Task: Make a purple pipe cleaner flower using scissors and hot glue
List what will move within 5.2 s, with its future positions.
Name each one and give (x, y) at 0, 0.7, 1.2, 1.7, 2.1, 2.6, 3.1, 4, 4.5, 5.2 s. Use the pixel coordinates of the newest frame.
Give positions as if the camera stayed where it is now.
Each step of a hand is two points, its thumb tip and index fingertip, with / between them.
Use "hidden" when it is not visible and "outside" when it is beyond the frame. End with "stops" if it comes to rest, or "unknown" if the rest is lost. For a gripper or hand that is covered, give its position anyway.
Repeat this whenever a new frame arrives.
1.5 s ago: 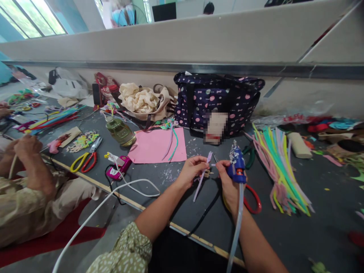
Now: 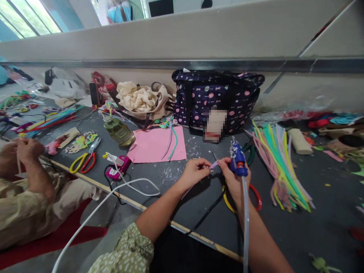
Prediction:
purple pipe cleaner flower: (202, 174) (202, 169) (195, 167) (194, 165) (194, 165) (194, 166) (194, 165) (190, 164) stops
blue hot glue gun: (238, 160) (243, 161) (231, 162) (219, 167) (220, 168) (220, 168) (218, 168) (224, 160) (219, 160) (214, 160)
left hand: (211, 170)/(213, 170) (210, 164)/(209, 163) (200, 154)/(201, 156) (198, 152)/(198, 155) (198, 152)/(199, 155) (199, 153)/(199, 156) (198, 153)/(199, 155) (193, 149)/(193, 152) (189, 148)/(190, 151) (190, 149)/(192, 152)
right hand: (221, 161)/(225, 161) (224, 159)/(226, 162) (219, 165)/(216, 165) (208, 172)/(209, 171) (209, 170)/(211, 174) (209, 171)/(211, 173) (207, 173)/(210, 176) (212, 165)/(216, 166) unknown

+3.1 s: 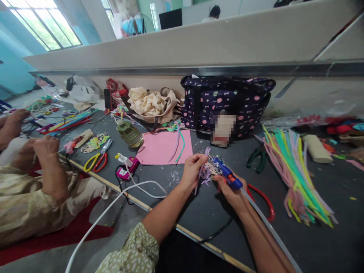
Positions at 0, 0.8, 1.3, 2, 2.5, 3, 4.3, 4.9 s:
purple pipe cleaner flower: (202, 168) (198, 167) (196, 166) (196, 167) (203, 172) (203, 172) (211, 178) (211, 178)
blue hot glue gun: (227, 173) (233, 165) (228, 165) (222, 165) (241, 166) (245, 165) stops
left hand: (206, 156)/(207, 159) (201, 153)/(201, 156) (197, 152)/(198, 154) (198, 152)/(200, 155) (209, 158)/(210, 162) (210, 159)/(210, 163) (222, 173)/(220, 176) (222, 172)/(219, 176)
right hand: (215, 177)/(218, 181) (220, 169)/(225, 171) unknown

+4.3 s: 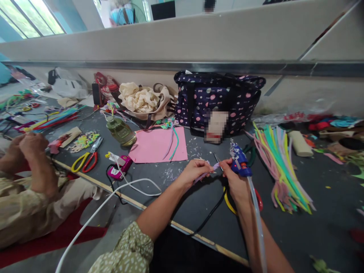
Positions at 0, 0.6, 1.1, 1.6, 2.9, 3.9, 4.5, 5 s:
purple pipe cleaner flower: (204, 174) (204, 174) (205, 172) (203, 168) (196, 166) (195, 166) (194, 163) (190, 163)
blue hot glue gun: (239, 160) (238, 161) (245, 162) (244, 163) (221, 169) (220, 169) (223, 166) (211, 164)
left hand: (215, 169)/(212, 172) (215, 168)/(212, 172) (214, 165)/(212, 169) (210, 160)/(209, 163) (200, 153)/(202, 156) (200, 153)/(201, 156) (198, 152)/(198, 154) (192, 149)/(192, 151)
right hand: (221, 161)/(225, 163) (221, 162)/(224, 164) (224, 161)/(229, 162) (223, 161)/(227, 165) (207, 172)/(210, 175) (206, 173)/(209, 174) (211, 169)/(214, 171) (203, 173)/(209, 170)

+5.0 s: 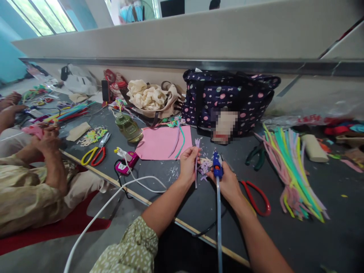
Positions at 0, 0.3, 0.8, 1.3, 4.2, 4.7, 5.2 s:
purple pipe cleaner flower: (197, 162) (196, 162) (201, 167) (206, 172) (210, 176) (209, 177) (206, 168)
blue hot glue gun: (217, 165) (211, 167) (236, 162) (249, 163) (253, 163) (253, 163) (252, 166)
left hand: (199, 148)/(199, 150) (199, 148)/(199, 150) (209, 153)/(209, 157) (218, 162)/(216, 166) (223, 170)/(221, 173) (223, 169)/(221, 173) (211, 155)/(212, 158)
right hand: (209, 173)/(215, 170) (209, 174)/(212, 171) (221, 165)/(226, 166) (229, 164)/(232, 164) (232, 163)/(234, 165) (232, 162)/(239, 165) (232, 165)/(232, 167)

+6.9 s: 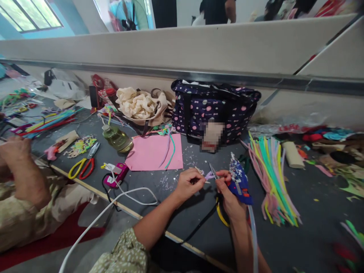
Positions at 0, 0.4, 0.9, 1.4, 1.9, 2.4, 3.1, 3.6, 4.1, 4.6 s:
purple pipe cleaner flower: (202, 180) (203, 181) (201, 181) (199, 183) (194, 183) (187, 184) (178, 207) (173, 216) (184, 214) (184, 196)
blue hot glue gun: (239, 181) (235, 177) (236, 177) (234, 176) (239, 176) (232, 178) (222, 217) (227, 232) (214, 219) (202, 210)
left hand: (206, 179)/(204, 185) (207, 182)/(205, 186) (205, 178)/(203, 184) (206, 179)/(203, 183) (203, 174)/(202, 178) (191, 169)/(192, 172) (183, 198)/(184, 191) (176, 205)/(180, 199) (180, 185)/(181, 185) (181, 178)/(181, 176)
right hand: (217, 179)/(223, 181) (215, 177)/(222, 180) (216, 175)/(223, 179) (215, 176)/(222, 179) (222, 175)/(227, 177) (213, 180)/(218, 178) (208, 224)/(205, 215) (211, 240)/(210, 226) (194, 226)/(199, 214) (187, 216)/(193, 210)

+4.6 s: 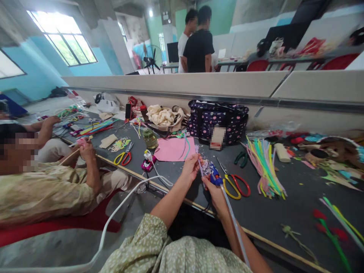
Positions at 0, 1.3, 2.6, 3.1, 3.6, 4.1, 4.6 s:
purple pipe cleaner flower: (201, 167) (198, 170) (209, 163) (206, 162) stops
blue hot glue gun: (213, 174) (228, 169) (225, 159) (224, 161) stops
left hand: (199, 155)/(198, 155) (200, 160)/(200, 161) (206, 150)/(209, 153) (206, 150)/(209, 154) stops
right hand: (204, 177)/(207, 177) (221, 168)/(217, 171) (224, 162)/(216, 162) (220, 164)/(216, 165) (216, 164)/(215, 166) stops

